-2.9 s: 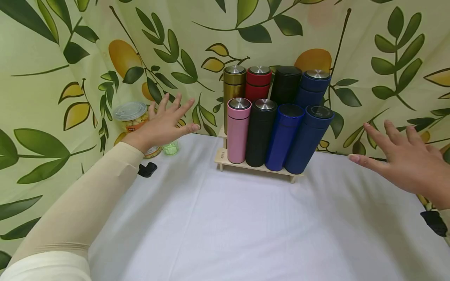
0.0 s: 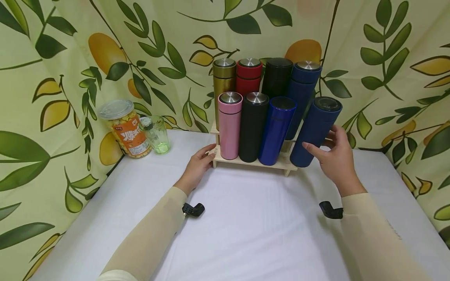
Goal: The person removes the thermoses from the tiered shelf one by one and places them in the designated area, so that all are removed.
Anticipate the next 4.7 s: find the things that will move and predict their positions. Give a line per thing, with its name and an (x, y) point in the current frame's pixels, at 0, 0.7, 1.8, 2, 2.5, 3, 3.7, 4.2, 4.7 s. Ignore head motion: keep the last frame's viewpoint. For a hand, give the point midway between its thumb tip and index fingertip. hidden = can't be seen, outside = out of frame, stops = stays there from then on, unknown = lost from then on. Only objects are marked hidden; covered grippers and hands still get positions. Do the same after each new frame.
matte navy thermos with dark lid: (315, 132) (326, 134) (320, 135) stops
right hand: (320, 132) (332, 133) (328, 137) (330, 136) (343, 127) (331, 120) (288, 131) (280, 133) (284, 134)

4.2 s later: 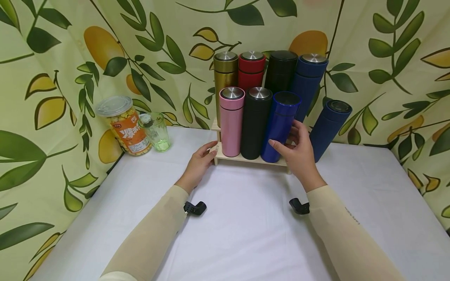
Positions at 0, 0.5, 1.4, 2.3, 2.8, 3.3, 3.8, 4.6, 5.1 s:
glossy royal blue thermos: (279, 127) (283, 129) (328, 126) (363, 131) (357, 137) (351, 138) stops
right hand: (284, 129) (288, 131) (330, 130) (368, 134) (364, 139) (359, 139) (358, 139) (395, 122) (380, 110)

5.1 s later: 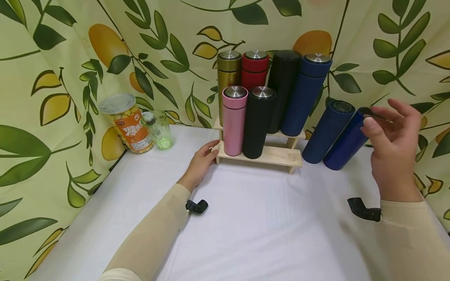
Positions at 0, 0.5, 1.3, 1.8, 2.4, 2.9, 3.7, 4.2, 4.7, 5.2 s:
black thermos with silver lid: (258, 123) (258, 123) (258, 123) (258, 123) (262, 124) (284, 123) (336, 129) (375, 129) (402, 132) (393, 140)
right hand: (384, 111) (310, 127) (266, 125) (262, 124) (266, 127) (287, 128) (339, 134) (379, 135) (410, 138) (401, 146)

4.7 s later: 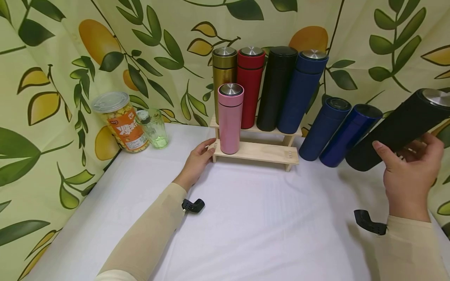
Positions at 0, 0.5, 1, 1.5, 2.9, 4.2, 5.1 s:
black thermos with silver lid: (398, 129) (388, 137) (378, 141) (378, 140) (377, 137) stops
right hand: (406, 135) (396, 143) (387, 144) (385, 144) (392, 136) (262, 143) (240, 121)

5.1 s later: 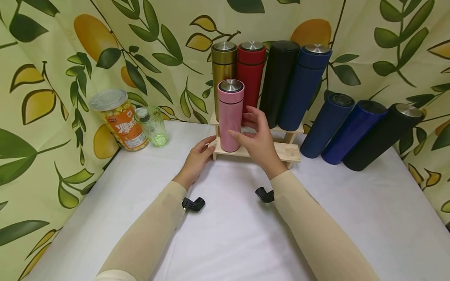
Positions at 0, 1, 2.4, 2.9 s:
pink thermos: (231, 116) (231, 117) (296, 124) (337, 125)
right hand: (241, 118) (233, 114) (301, 123) (343, 123)

